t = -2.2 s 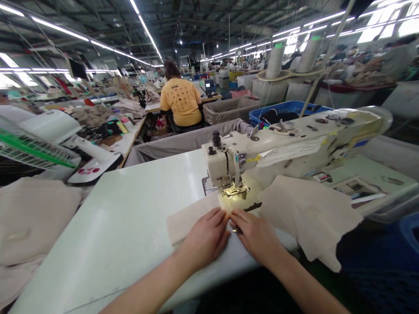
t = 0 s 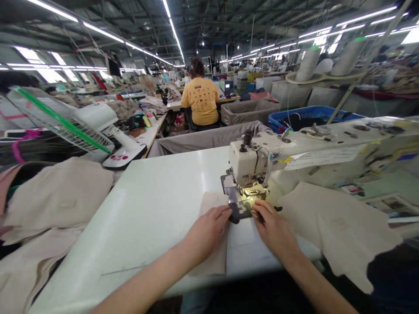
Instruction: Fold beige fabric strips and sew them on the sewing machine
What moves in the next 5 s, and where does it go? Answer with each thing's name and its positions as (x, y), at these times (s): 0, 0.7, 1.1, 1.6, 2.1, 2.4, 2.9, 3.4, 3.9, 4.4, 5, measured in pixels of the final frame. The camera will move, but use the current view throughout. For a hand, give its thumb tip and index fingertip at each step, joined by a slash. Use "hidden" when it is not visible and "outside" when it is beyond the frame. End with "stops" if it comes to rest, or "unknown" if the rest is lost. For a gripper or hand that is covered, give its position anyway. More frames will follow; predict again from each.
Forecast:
folded beige fabric strip: (213, 234) (228, 213) (230, 214) (230, 214) (231, 213) (230, 214) (230, 215) (230, 216) (231, 215) (219, 216) (211, 207)
small metal thread snips: (257, 217) (261, 229) (261, 226) (258, 214) (257, 211) (257, 213) (257, 215) (257, 215) (260, 222) hidden hidden
left hand: (219, 224)/(233, 214) (213, 201)/(209, 202) (213, 203)/(208, 204) (213, 203)/(209, 204) (213, 203)/(209, 204) (213, 203)/(209, 204) (213, 203)/(209, 203) (219, 206)/(208, 204) (220, 208)/(208, 203) (232, 213)/(233, 205) (245, 209)/(245, 199)
right hand: (258, 214)/(252, 210) (267, 233)/(249, 225) (262, 225)/(250, 218) (253, 219)/(250, 207) (250, 217)/(257, 222) (250, 222)/(257, 225) (250, 226)/(259, 230) (251, 229)/(259, 232) (253, 229)/(259, 224) (257, 236)/(250, 236) (254, 224)/(246, 223)

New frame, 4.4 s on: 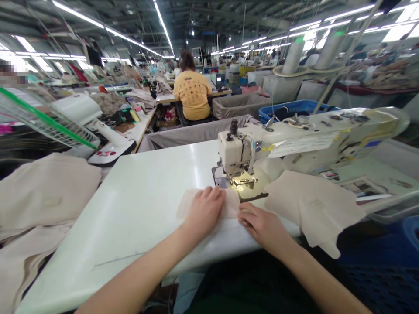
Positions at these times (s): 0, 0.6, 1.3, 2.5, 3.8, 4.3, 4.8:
folded beige fabric strip: (209, 203) (202, 196) (203, 195) (202, 178) (234, 221) (231, 206) (232, 198)
left hand: (221, 201)/(222, 194) (234, 196)/(234, 187) (234, 195)/(234, 186) (228, 190)/(232, 185) (231, 209)/(236, 205) (228, 194)/(230, 194) (230, 205)/(234, 195)
right hand: (244, 219)/(238, 220) (242, 209)/(235, 208) (243, 207)/(236, 206) (239, 200)/(232, 193) (242, 214)/(237, 210) (238, 199)/(236, 199) (250, 198)/(246, 197)

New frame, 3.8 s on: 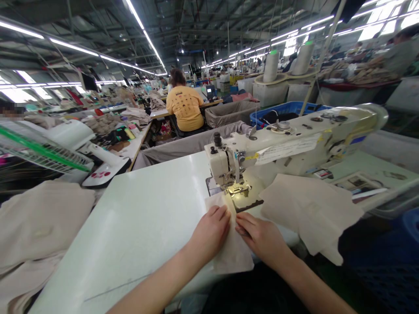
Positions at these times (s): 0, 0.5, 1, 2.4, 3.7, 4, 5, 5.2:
folded beige fabric strip: (230, 235) (226, 217) (224, 212) (197, 157) stops
beige fabric piece: (310, 210) (310, 210) (310, 210) (310, 210) (312, 199) (284, 204) (222, 227) (223, 224)
small metal thread snips: hidden hidden hidden hidden (382, 208) (267, 241) (279, 219) (263, 242)
left hand: (227, 223)/(233, 217) (224, 207)/(226, 206) (227, 218)/(230, 207) (209, 208)/(210, 196) (281, 222)/(281, 208) (251, 228)/(263, 208) (193, 234)/(200, 232) (192, 230)/(198, 232)
right hand: (239, 227)/(234, 223) (234, 210)/(233, 210) (246, 208)/(243, 208) (247, 212)/(242, 210) (354, 197)/(347, 199) (266, 231)/(259, 233) (263, 235)/(259, 208) (246, 260)/(238, 229)

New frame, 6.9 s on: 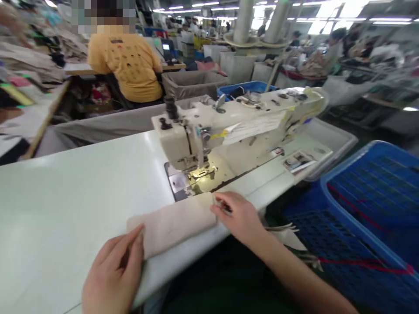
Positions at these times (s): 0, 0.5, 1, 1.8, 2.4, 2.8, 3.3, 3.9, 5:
beige fabric piece: (174, 224) (171, 222) (175, 232) (177, 233) (177, 233) (179, 233) (175, 232) stops
small metal thread snips: (223, 205) (219, 211) (215, 221) (219, 223) (218, 223) (220, 222) (219, 217) (217, 216) (220, 215)
right hand: (215, 206)/(215, 198) (204, 215)/(203, 200) (199, 223)/(199, 219) (201, 227)/(203, 222) (201, 226)/(204, 223) (202, 227)/(205, 223) (203, 217)/(206, 211) (205, 215)/(203, 219) (204, 215)/(202, 213)

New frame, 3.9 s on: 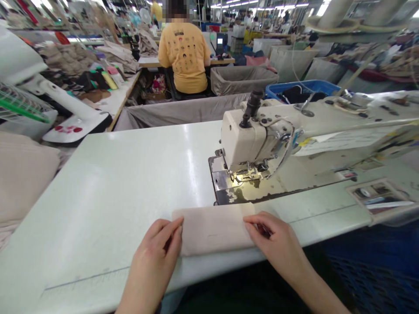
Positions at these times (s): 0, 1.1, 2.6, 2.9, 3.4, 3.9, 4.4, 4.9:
beige fabric piece: (213, 229) (213, 228) (215, 230) (215, 229) (214, 229) (213, 224) (213, 203) (223, 186)
small metal thread snips: (263, 230) (267, 229) (270, 226) (267, 225) (266, 224) (260, 224) (243, 226) (240, 214)
left hand: (181, 228)/(184, 222) (182, 230)/(184, 222) (180, 232)/(184, 220) (181, 229)/(185, 219) (180, 230)/(184, 219) (182, 227)/(183, 217) (203, 191)/(198, 185) (225, 172)/(226, 162)
right hand: (249, 223)/(245, 226) (248, 223)/(244, 220) (251, 224)/(247, 227) (251, 223)/(245, 225) (250, 221)/(243, 223) (250, 217)/(243, 217) (241, 222)/(239, 219) (237, 213)/(235, 209)

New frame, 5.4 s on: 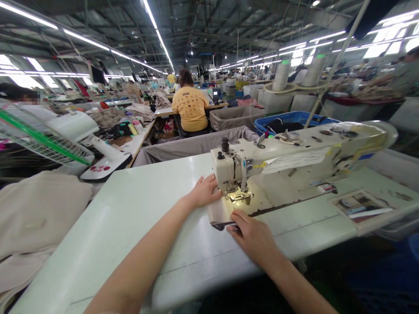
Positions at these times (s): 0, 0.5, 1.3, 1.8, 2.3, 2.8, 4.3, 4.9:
beige fabric piece: (220, 203) (218, 192) (211, 181) (211, 181) (203, 181) (204, 223) (197, 210) (197, 199)
small metal thread snips: (235, 229) (238, 229) (232, 217) (233, 217) (233, 216) (239, 228) (234, 218) (235, 223)
left hand: (221, 192)/(224, 186) (222, 205)/(224, 206) (224, 204)/(226, 204) (222, 205)/(227, 201) (221, 205)/(223, 197) (224, 219)/(230, 210) (227, 215)/(230, 212) (222, 205)/(229, 201)
right hand: (232, 227)/(232, 225) (235, 226)/(231, 221) (231, 216)/(228, 208) (233, 217)/(229, 210) (233, 216)/(229, 211) (234, 227)/(232, 225) (230, 219)/(227, 210) (232, 222)/(228, 212)

